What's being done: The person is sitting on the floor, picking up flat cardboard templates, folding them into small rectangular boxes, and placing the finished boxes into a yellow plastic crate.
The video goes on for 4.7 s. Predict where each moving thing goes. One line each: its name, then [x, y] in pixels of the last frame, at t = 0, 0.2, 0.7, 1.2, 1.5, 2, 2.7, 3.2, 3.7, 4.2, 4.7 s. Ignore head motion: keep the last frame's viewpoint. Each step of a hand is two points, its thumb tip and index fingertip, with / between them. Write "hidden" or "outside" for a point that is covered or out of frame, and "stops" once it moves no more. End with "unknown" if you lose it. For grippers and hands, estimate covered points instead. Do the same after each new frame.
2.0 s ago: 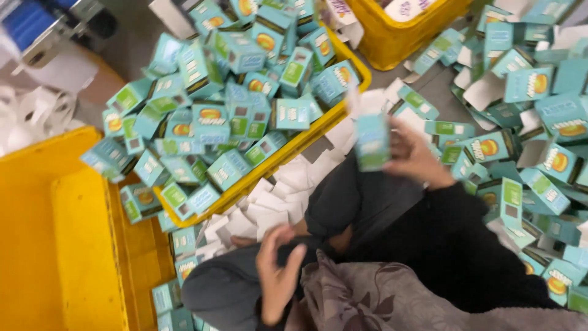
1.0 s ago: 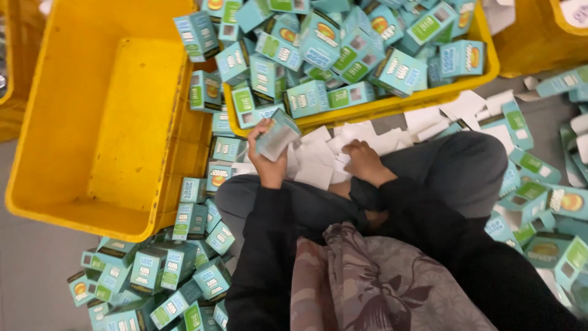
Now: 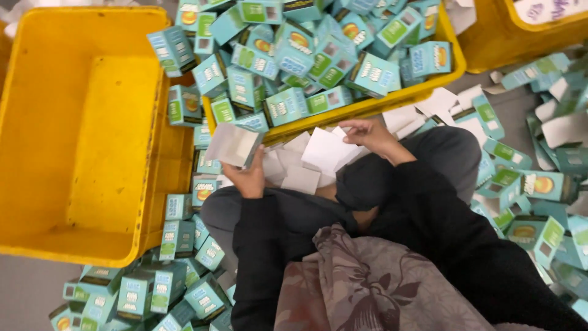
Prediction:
teal printed cardboard box: [235, 147] [234, 146] [237, 149] [236, 151] [237, 150] [254, 152] [250, 148] [249, 149] [251, 149] [272, 171] [297, 194]
white cardboard insert: [336, 147] [363, 136] [450, 164] [452, 154] [447, 160] [437, 123] [252, 144] hidden hidden hidden hidden
white cardboard insert: [320, 153] [348, 168] [348, 168] [348, 168] [348, 168] [348, 168] hidden hidden hidden hidden hidden
left hand: [265, 148]/[234, 143] [265, 148]/[234, 142] [263, 153]/[236, 147] [265, 155]/[234, 148] [266, 155]/[237, 148] [268, 158]/[243, 148] [264, 154]/[239, 146] [260, 153]/[238, 147] [259, 152]/[242, 147] [294, 183]/[248, 162] [316, 210]/[276, 177]
right hand: [345, 142]/[342, 127] [359, 135]/[357, 128] [460, 186]/[460, 179] [448, 168]/[465, 136] [447, 172]/[452, 163] [432, 145]/[448, 118] [259, 152]/[246, 148] [258, 149]/[245, 152] [255, 150]/[260, 159] [291, 163]/[287, 137] [305, 186]/[297, 171]

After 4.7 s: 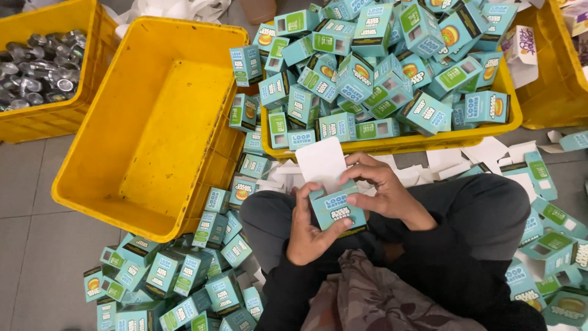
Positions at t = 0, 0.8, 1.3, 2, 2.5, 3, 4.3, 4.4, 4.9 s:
teal printed cardboard box: [336, 202] [334, 184] [347, 185] [343, 186] [343, 185] [335, 183] [343, 42] stops
left hand: [352, 222]/[320, 183] [359, 202]/[302, 162] [362, 204]/[308, 163] [364, 201]/[302, 162] [361, 198]/[313, 158] [358, 196]/[313, 161] [299, 181]/[280, 167] [299, 181]/[280, 167] [290, 178]/[277, 167]
right hand: [346, 197]/[340, 182] [342, 186]/[344, 175] [346, 174]/[346, 158] [349, 174]/[340, 161] [339, 184]/[332, 163] [334, 181]/[331, 174] [364, 42]/[342, 31] [375, 46]/[347, 29] outside

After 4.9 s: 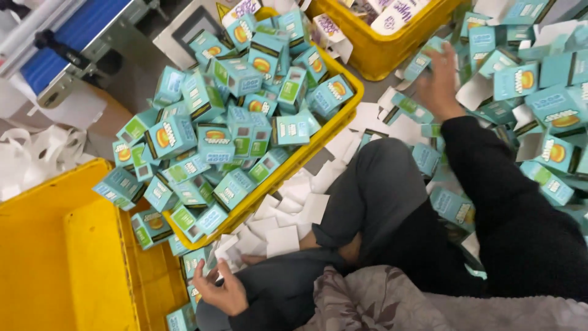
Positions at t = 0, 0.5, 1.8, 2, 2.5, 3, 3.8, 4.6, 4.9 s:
teal printed cardboard box: [494, 66] [508, 75] [296, 220] [275, 223] [277, 218] [221, 226] [204, 238] [216, 235] [246, 226]
white cardboard insert: hidden hidden hidden hidden hidden [300, 201] [300, 191] [384, 150] [302, 195]
left hand: [221, 263]/[203, 262] [225, 265]/[209, 263] [315, 226]/[271, 204] [308, 225]/[267, 208] [280, 216]/[268, 213] [251, 232]/[214, 227] [236, 237]/[200, 238] [239, 240]/[209, 236] [263, 227]/[237, 223]
right hand: [422, 79]/[423, 54] [464, 99]/[488, 75] [302, 198]/[291, 188] [285, 198]/[277, 183] [293, 210]/[283, 182] [306, 209]/[299, 191] [305, 186]/[306, 180] [384, 163]/[376, 140] [307, 205]/[290, 189]

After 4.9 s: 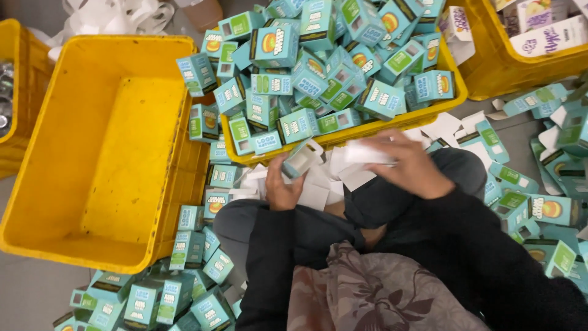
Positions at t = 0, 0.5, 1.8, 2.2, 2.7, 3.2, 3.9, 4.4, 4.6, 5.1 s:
teal printed cardboard box: [301, 159] [289, 161] [287, 159] [284, 166] [320, 197] [330, 205] [314, 199] [318, 200] [316, 201] [313, 203]
white cardboard insert: [369, 153] [297, 161] hidden hidden hidden hidden hidden hidden hidden hidden
left hand: [306, 170]/[286, 155] [303, 170]/[284, 158] [299, 168]/[285, 162] [314, 179]/[277, 160] [330, 206]/[300, 178] [323, 203]/[315, 186] [344, 209]/[288, 182] [344, 206]/[287, 178] [346, 204]/[288, 177] [339, 206]/[280, 176]
right hand: [369, 164]/[362, 141] [312, 164]/[290, 154] [302, 160]/[304, 166] [313, 168]/[302, 158] [336, 194]/[327, 170] [334, 195]/[342, 189] [324, 197]/[322, 183] [321, 185]/[316, 169] [320, 179]/[314, 171] [322, 195]/[309, 176]

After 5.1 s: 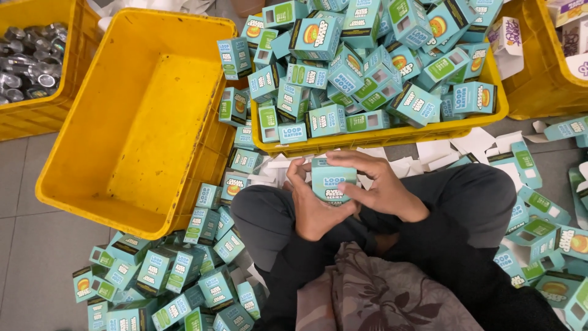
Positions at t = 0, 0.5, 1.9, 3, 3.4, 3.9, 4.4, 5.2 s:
teal printed cardboard box: [333, 181] [346, 185] [435, 62] [428, 78] stops
teal printed cardboard box template: hidden hidden [521, 168] [501, 167] [558, 138] [463, 141] [325, 201] [323, 210]
left hand: [354, 197]/[300, 159] [363, 197]/[321, 160] [302, 198]/[283, 176] [353, 230]/[342, 209] [341, 236]/[330, 217] [349, 236]/[339, 214] [309, 204]/[321, 192] [318, 202]/[310, 194]
right hand: [339, 183]/[328, 162] [345, 185]/[336, 167] [431, 89]/[450, 68] [505, 172]/[524, 167] [587, 143]/outside [504, 128]/[504, 125] [339, 181]/[340, 175] [344, 176]/[333, 157]

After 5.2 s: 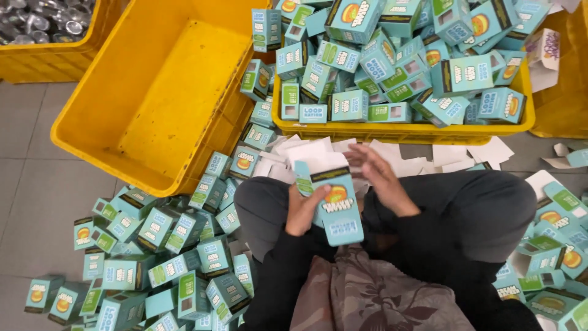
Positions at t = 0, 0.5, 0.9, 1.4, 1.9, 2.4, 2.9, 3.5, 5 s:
teal printed cardboard box template: [333, 195] [344, 197] [350, 211] [346, 202] [350, 203] [354, 205] [350, 205] [341, 197] [316, 156]
left hand: [329, 186]/[321, 177] [334, 184]/[325, 160] [338, 195]/[335, 181] [371, 213]/[310, 160] [374, 215]/[313, 161] [375, 216]/[306, 166] [373, 213]/[301, 165] [366, 207]/[298, 164] [322, 159]/[306, 148]
right hand: [360, 163]/[351, 142] [353, 183]/[344, 156] [358, 195]/[362, 178] [355, 190]/[358, 167] [359, 177]/[359, 170] [352, 191]/[349, 172] [340, 193]/[331, 179] [354, 191]/[349, 176] [360, 177]/[353, 166]

